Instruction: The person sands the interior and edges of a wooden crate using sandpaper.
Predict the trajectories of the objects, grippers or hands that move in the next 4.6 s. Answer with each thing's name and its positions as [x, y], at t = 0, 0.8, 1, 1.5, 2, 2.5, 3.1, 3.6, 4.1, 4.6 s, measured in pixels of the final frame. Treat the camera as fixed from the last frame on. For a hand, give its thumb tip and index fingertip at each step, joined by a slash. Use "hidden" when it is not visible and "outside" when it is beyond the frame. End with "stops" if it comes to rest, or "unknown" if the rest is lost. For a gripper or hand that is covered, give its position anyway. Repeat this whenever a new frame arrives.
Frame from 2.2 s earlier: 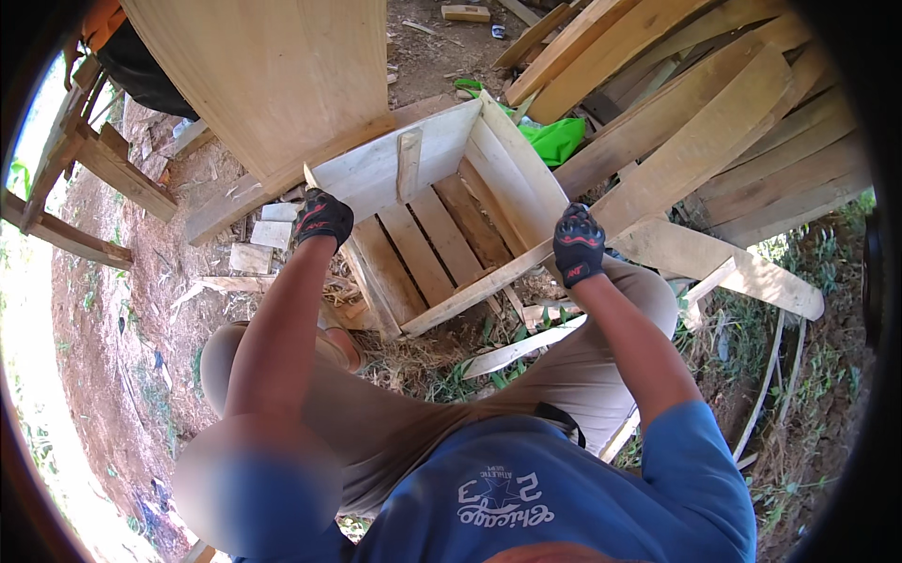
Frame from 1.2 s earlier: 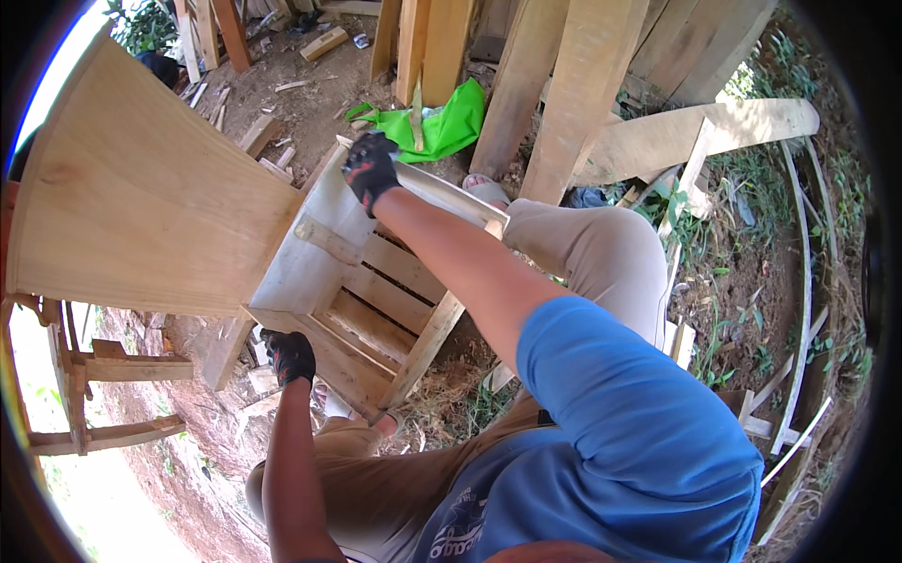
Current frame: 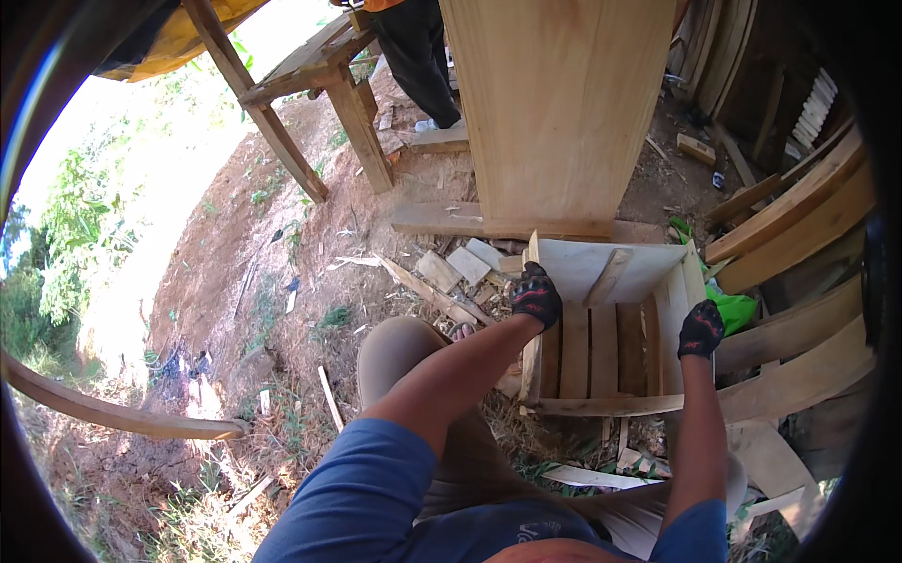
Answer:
piece of sandpaper: hidden [706, 317] [704, 322] [712, 303] [706, 295] [704, 353] [688, 254] [705, 298] [711, 352] [690, 249]
left hand: [545, 287]/[528, 266] [543, 290]/[528, 269] [544, 291]/[530, 274] [546, 292]/[530, 272] [543, 294]/[528, 273] [545, 288]/[532, 268] [545, 288]/[529, 272] [548, 287]/[537, 269] [551, 287]/[543, 276] [546, 287]/[532, 270]
right hand: [703, 308]/[703, 311] [705, 362]/[705, 323] [701, 362]/[697, 331] [707, 340]/[704, 310] [704, 325]/[707, 307] [708, 378]/[710, 352] [697, 275]/[692, 255] [708, 320]/[708, 297] [715, 373]/[717, 345] [697, 264]/[689, 248]

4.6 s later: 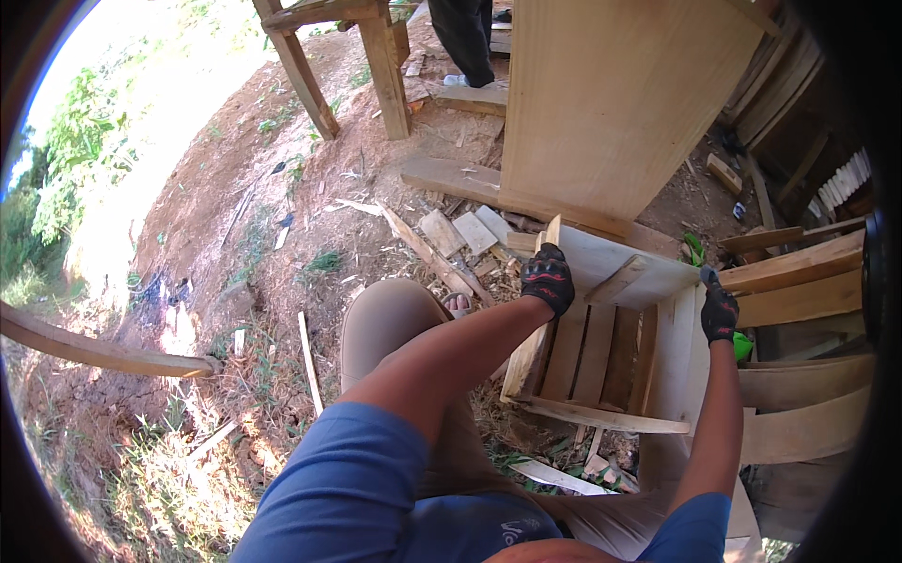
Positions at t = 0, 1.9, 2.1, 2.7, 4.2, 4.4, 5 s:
piece of sandpaper: [708, 274] [710, 350] [717, 319] [711, 258] [713, 277] [719, 261] [715, 367]
right hand: [711, 292]/[707, 273] [708, 374]/[709, 355] [709, 335]/[707, 324] [711, 279]/[710, 260] [713, 296]/[711, 275] [715, 277]/[715, 261] [710, 385]/[715, 365]

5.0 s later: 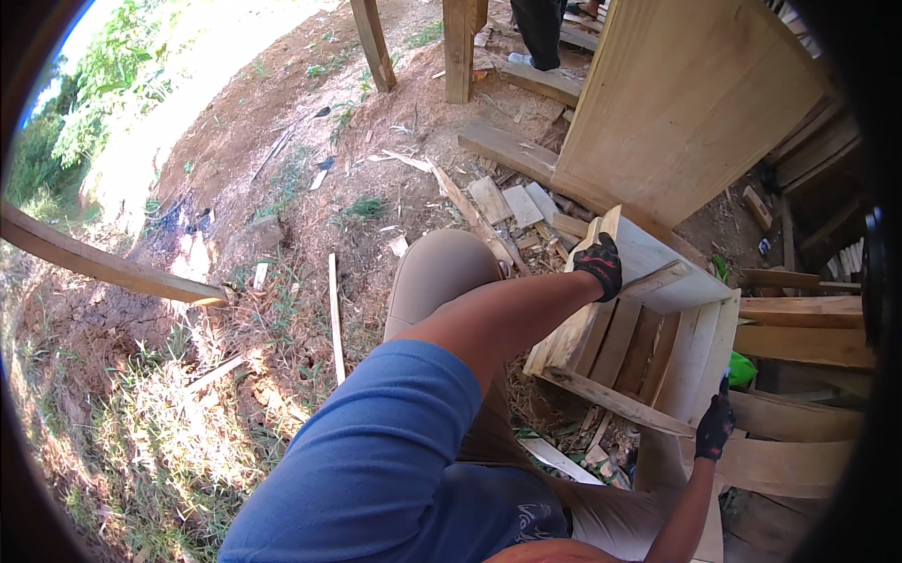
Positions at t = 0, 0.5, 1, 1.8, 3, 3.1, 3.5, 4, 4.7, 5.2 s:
piece of sandpaper: [724, 381] [727, 378] [757, 301] [742, 280] [720, 391] [722, 380] [735, 321] [738, 284] [714, 386] [715, 384]
left hand: [610, 269]/[599, 234] [609, 269]/[598, 231] [623, 268]/[616, 235] [604, 258]/[594, 233] [607, 277]/[597, 233] [604, 273]/[596, 229] [598, 272]/[591, 230] [597, 269]/[592, 227] [597, 261]/[590, 240] [593, 255]/[585, 239]
right hand: [717, 398]/[724, 380] [719, 396]/[726, 373] [753, 319]/[755, 299] [736, 300]/[739, 278] [706, 411]/[719, 396] [712, 398]/[723, 387] [723, 333]/[731, 324] [732, 289]/[733, 287] [705, 402]/[715, 392] [701, 400]/[713, 390]

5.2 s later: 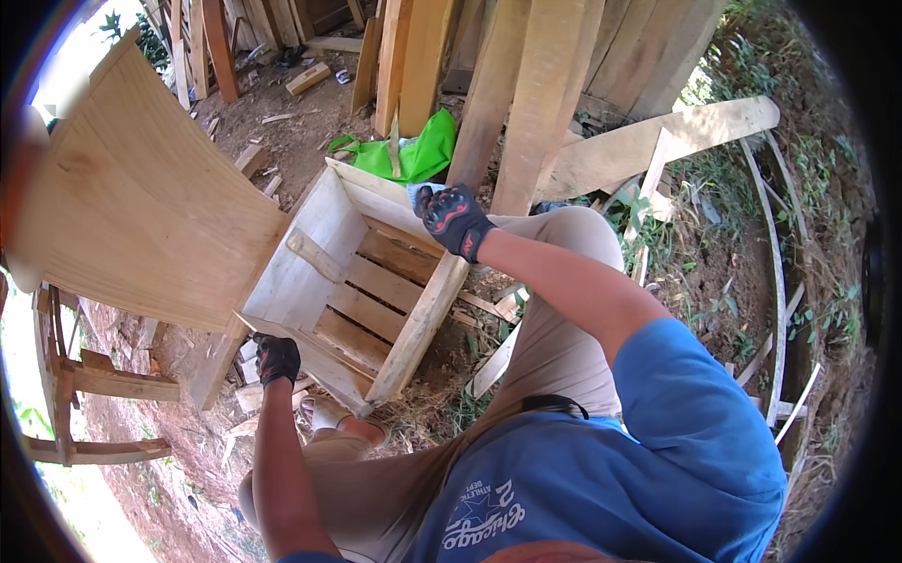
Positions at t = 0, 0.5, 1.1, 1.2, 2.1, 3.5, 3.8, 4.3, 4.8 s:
slatted wooden crate: [358, 289] [344, 286] [341, 283] [336, 293] [359, 282] [351, 290] [347, 289] [353, 281] [350, 289]
piece of sandpaper: [421, 196] [348, 167] [325, 153] [313, 168] [410, 182] [331, 150] [341, 161] [437, 196] [438, 201]
right hand: [436, 214]/[429, 196] [362, 182]/[358, 176] [326, 160]/[326, 157] [319, 173]/[317, 172] [426, 192]/[410, 177] [340, 157]/[337, 153] [345, 170]/[341, 163] [456, 207]/[445, 196] [454, 213]/[439, 192]

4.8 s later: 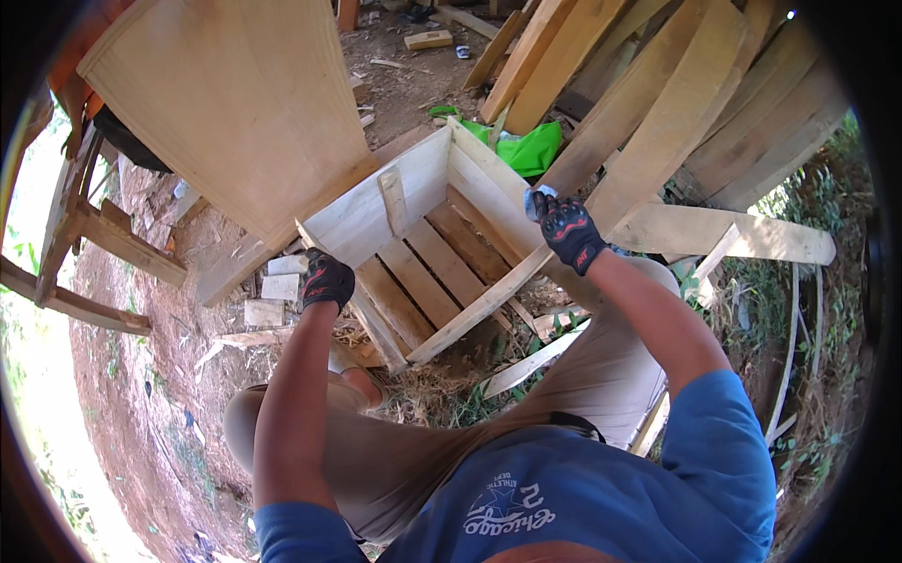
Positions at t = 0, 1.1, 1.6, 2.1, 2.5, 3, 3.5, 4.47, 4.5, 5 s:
piece of sandpaper: [537, 201] [451, 117] [546, 203] [549, 197] [499, 149] [558, 216] [551, 210] [455, 122] [460, 122] [543, 202]
right hand: [547, 219]/[542, 193] [452, 119]/[456, 116] [561, 222]/[551, 202] [563, 217]/[557, 210] [497, 157]/[500, 159] [568, 238]/[560, 206] [562, 226]/[549, 198] [466, 131]/[463, 123] [469, 135]/[466, 127] [563, 218]/[549, 207]

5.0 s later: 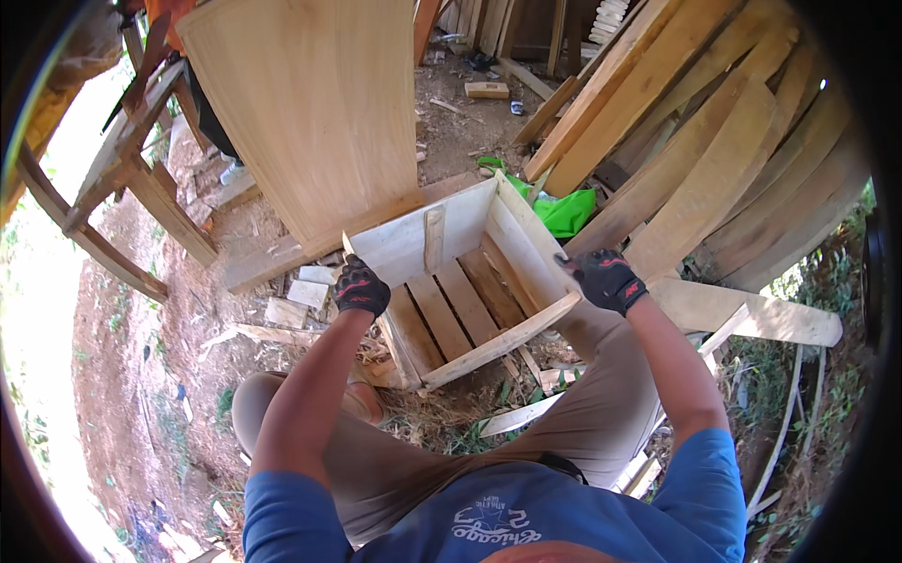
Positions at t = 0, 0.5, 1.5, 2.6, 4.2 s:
slatted wooden crate: [457, 284] [478, 282] [474, 282] [455, 282] [433, 315]
piece of sandpaper: [564, 260] [481, 259] hidden hidden hidden
left hand: [376, 282]/[352, 261] [468, 280]/[485, 274] [457, 196]/[453, 184] [370, 227]/[369, 226] [329, 350]/[325, 354]
right hand: [580, 277]/[569, 265] [491, 261]/[470, 253] [552, 239]/[555, 231] [533, 265]/[541, 243] [522, 244]/[541, 233]

